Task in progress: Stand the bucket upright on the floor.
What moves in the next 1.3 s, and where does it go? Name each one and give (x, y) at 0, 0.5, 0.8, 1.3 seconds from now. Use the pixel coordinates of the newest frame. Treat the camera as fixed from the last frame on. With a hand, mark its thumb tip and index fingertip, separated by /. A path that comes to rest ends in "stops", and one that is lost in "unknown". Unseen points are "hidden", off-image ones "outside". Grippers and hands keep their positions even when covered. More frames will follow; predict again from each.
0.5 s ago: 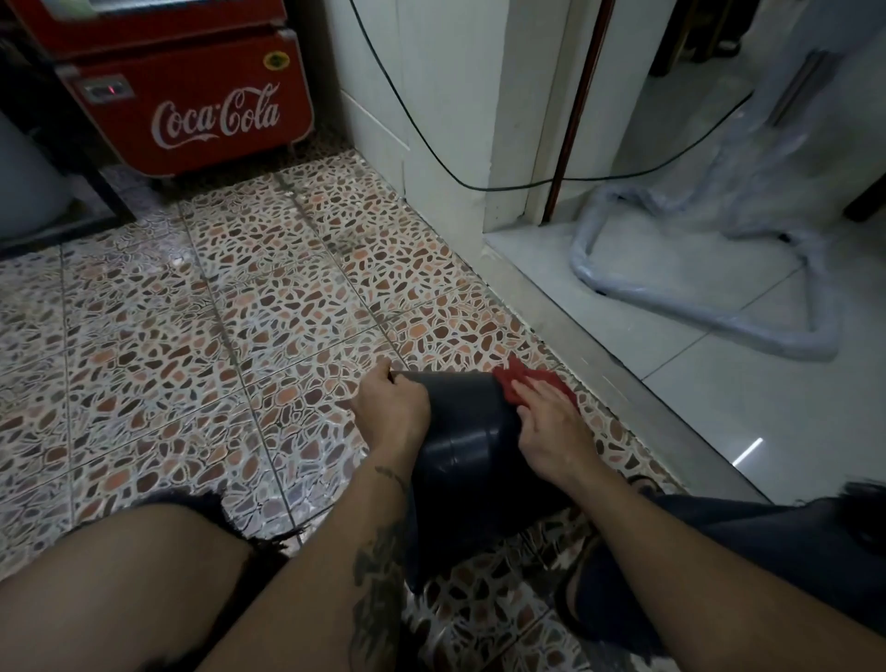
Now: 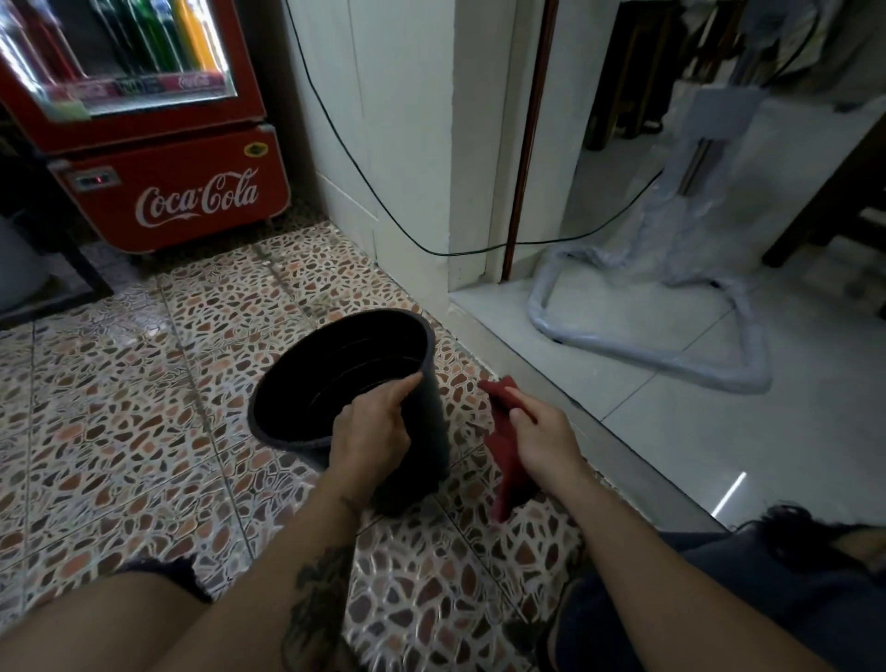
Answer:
red cloth: (504, 441) (418, 400) (443, 449) (437, 431)
left hand: (396, 413)/(421, 373) (407, 465)/(410, 451) (401, 451)/(408, 434) (419, 460)/(416, 448)
right hand: (517, 404)/(504, 382) (436, 439)/(420, 398) (451, 461)/(452, 419) (449, 452)/(434, 408)

